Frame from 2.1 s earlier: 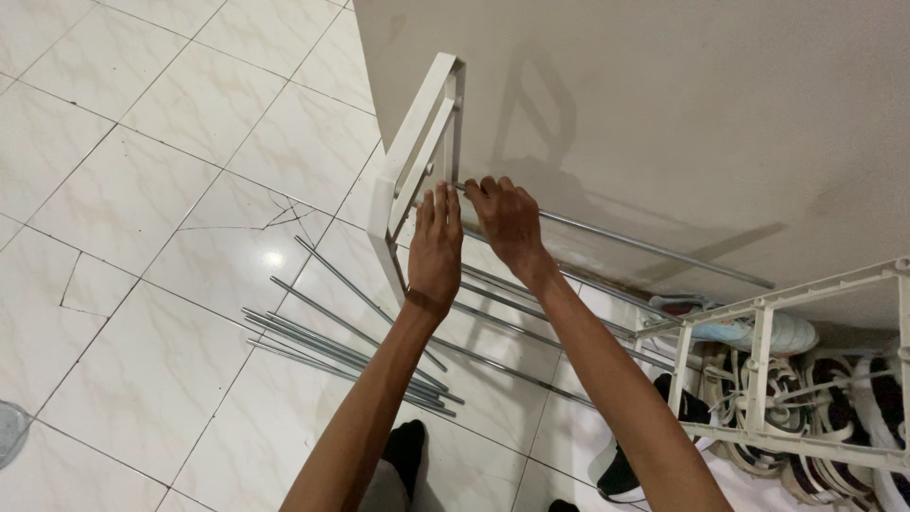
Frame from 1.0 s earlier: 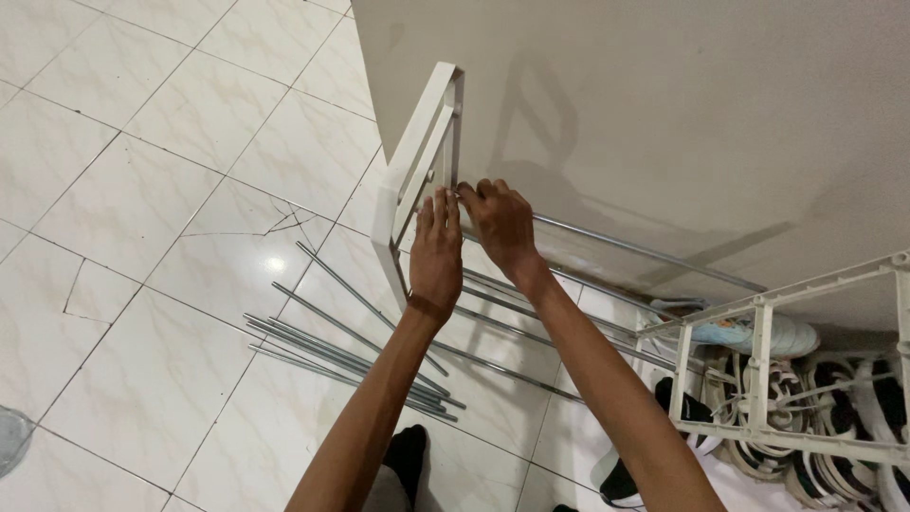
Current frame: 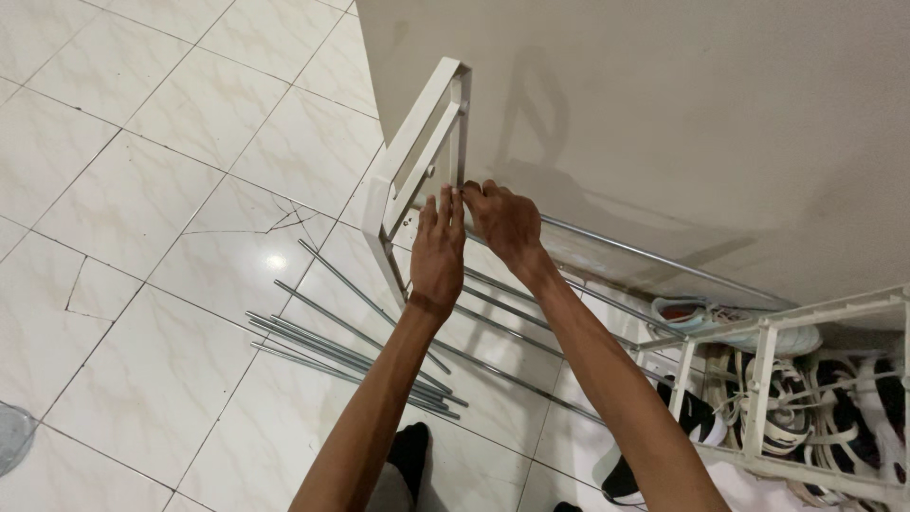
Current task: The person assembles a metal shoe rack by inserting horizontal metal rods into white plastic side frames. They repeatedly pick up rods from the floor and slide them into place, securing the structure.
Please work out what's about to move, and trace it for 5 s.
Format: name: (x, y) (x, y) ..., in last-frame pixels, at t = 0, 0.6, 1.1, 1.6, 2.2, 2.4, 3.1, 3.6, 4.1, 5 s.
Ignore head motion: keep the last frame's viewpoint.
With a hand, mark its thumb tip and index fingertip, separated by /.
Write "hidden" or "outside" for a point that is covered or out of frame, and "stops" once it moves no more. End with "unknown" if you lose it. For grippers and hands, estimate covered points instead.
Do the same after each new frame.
silver metal rod: (626, 247) (618, 252) (605, 233) (613, 232) (594, 243) (596, 253) (438, 308) (349, 333) (344, 333) (339, 330)
white plastic side frame: (417, 182) (422, 187) (420, 189) (414, 178) (429, 232) stops
left hand: (442, 242)/(454, 190) (444, 244)/(454, 193) (441, 249)/(452, 196) (440, 238)/(447, 188) (474, 229)/(485, 207) (465, 256)/(484, 233) (327, 315)/(344, 297) (331, 356)/(345, 326) (349, 370)/(351, 335) (354, 375)/(354, 339)
right hand: (465, 196)/(471, 194) (473, 203)/(471, 195) (467, 204)/(480, 196) (479, 209)/(488, 209) (489, 233)/(503, 243) (488, 253)/(495, 252) (526, 328)/(526, 323) (423, 375)/(427, 373) (411, 375)/(410, 372) (387, 364)/(383, 357)

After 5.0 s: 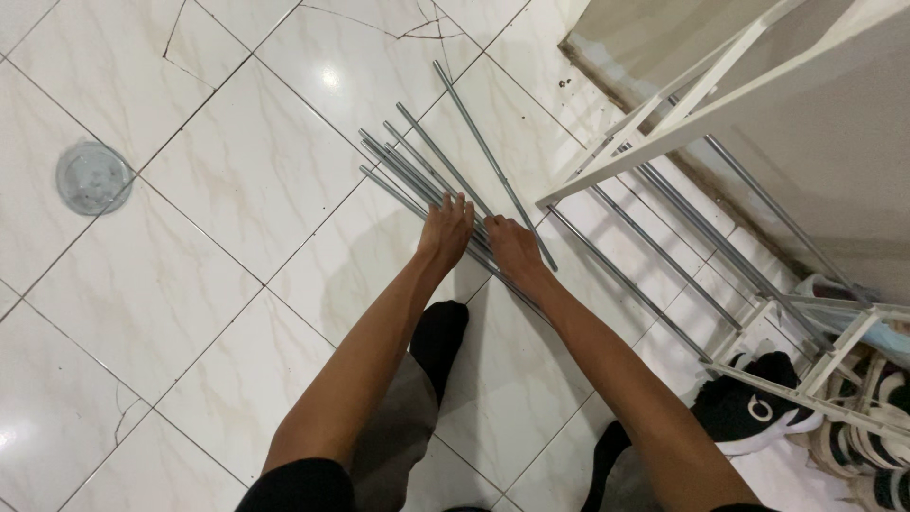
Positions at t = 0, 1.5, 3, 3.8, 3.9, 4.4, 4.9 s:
silver metal rod: (785, 218) (785, 218) (800, 234) (763, 211) (770, 220) (757, 216) (752, 217)
white plastic side frame: (839, 356) (839, 356) outside outside outside outside outside
left hand: (457, 235)/(468, 199) (685, 230)/(720, 207) (785, 301)/(813, 284) (778, 289)/(806, 281) (797, 296)/(822, 287) (791, 297)/(798, 291) (807, 304)/(792, 292)
right hand: (496, 237)/(493, 228) (750, 268)/(762, 254) (841, 368)/(856, 366) (820, 320)/(839, 314) (819, 322)/(833, 318) (834, 319)/(834, 328) (826, 321)/(839, 319)

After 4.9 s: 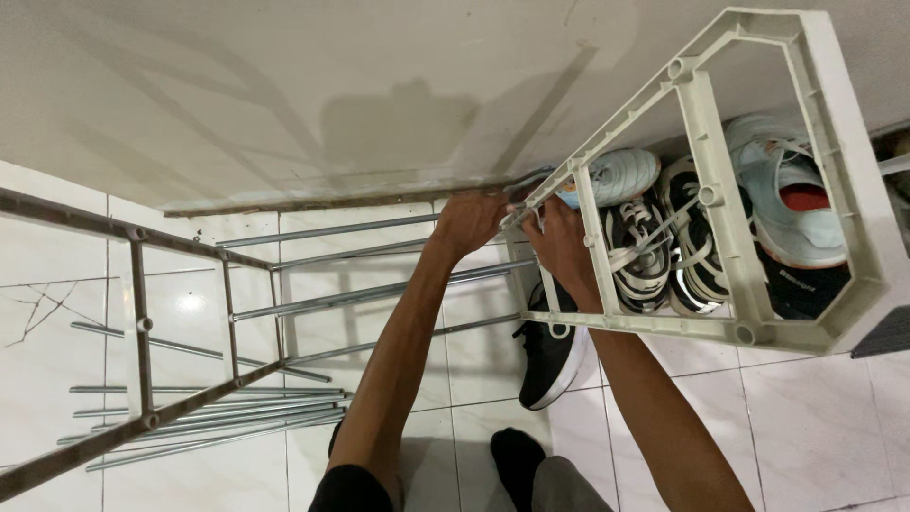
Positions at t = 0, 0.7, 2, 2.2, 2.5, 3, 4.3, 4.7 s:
white plastic side frame: (697, 202) (700, 207) (706, 185) (709, 187) (694, 197) stops
left hand: (512, 209)/(500, 205) (492, 219)/(509, 206) (487, 209)/(485, 201) (487, 213)/(483, 202) (486, 210)/(482, 200) (456, 213)/(457, 198) (446, 216)/(446, 211) (443, 217)/(447, 214)
right hand: (527, 215)/(536, 201) (525, 217)/(536, 202) (529, 211)/(539, 194) (529, 215)/(544, 203) (515, 217)/(527, 209) (473, 220)/(466, 196) (466, 218)/(460, 208) (455, 211)/(468, 213)

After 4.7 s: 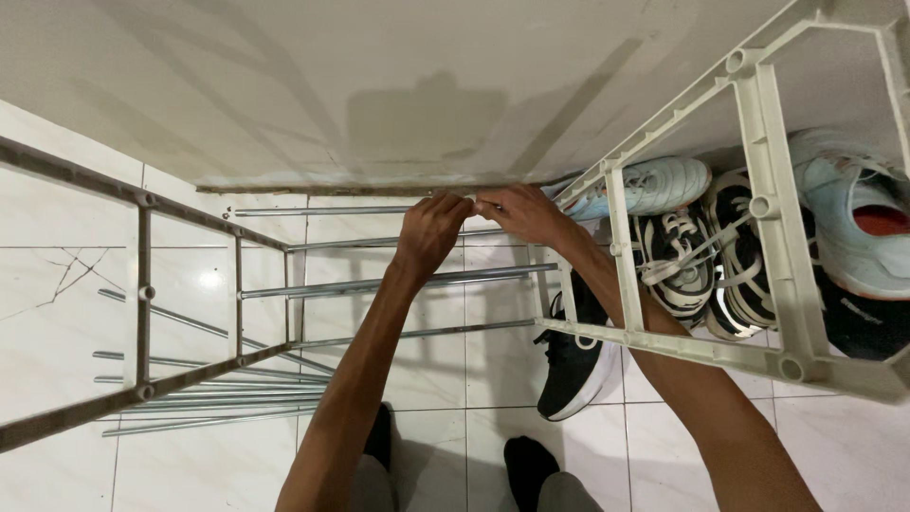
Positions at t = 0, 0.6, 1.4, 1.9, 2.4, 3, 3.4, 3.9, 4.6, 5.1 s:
right hand: (476, 209)/(489, 212) (485, 221)/(480, 205) (475, 218)/(480, 205) (482, 216)/(483, 208) (477, 222)/(481, 205) (485, 216)/(487, 210) (480, 214)/(491, 219) (485, 217)/(484, 209) (487, 228)/(491, 213) (480, 219)/(492, 215)

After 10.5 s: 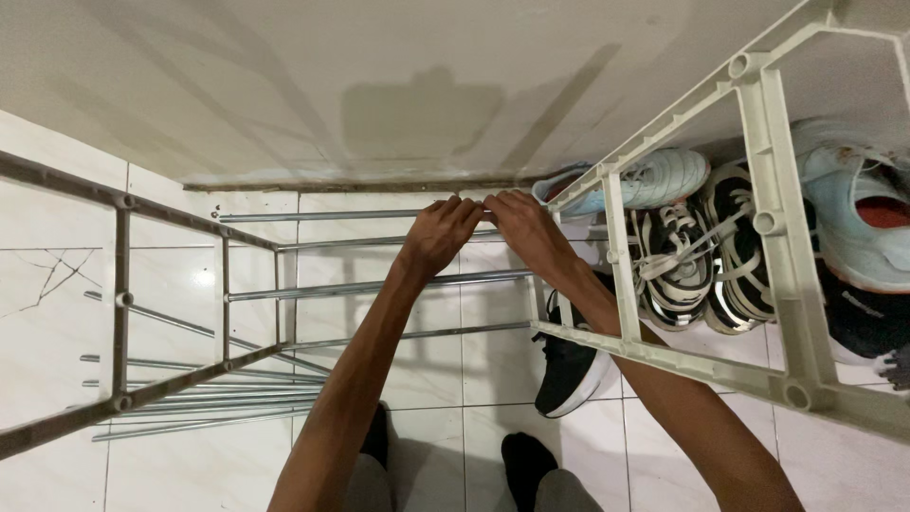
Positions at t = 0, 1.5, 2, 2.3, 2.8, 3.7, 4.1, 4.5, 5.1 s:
white plastic side frame: (756, 228) (756, 228) (756, 228) (756, 228) (765, 262) (786, 235) (782, 233) (778, 231) (781, 225)
left hand: (466, 224)/(477, 210) (467, 225)/(474, 212) (463, 221)/(473, 206) (469, 221)/(473, 212) (515, 232)/(508, 222) (529, 219)/(511, 216) (516, 220)/(532, 210) (532, 215)/(529, 210) (523, 215)/(540, 196)
right hand: (496, 220)/(488, 209) (485, 215)/(485, 198) (480, 213)/(484, 205) (509, 238)/(518, 227) (540, 238)/(568, 231) (557, 221)/(569, 207) stops

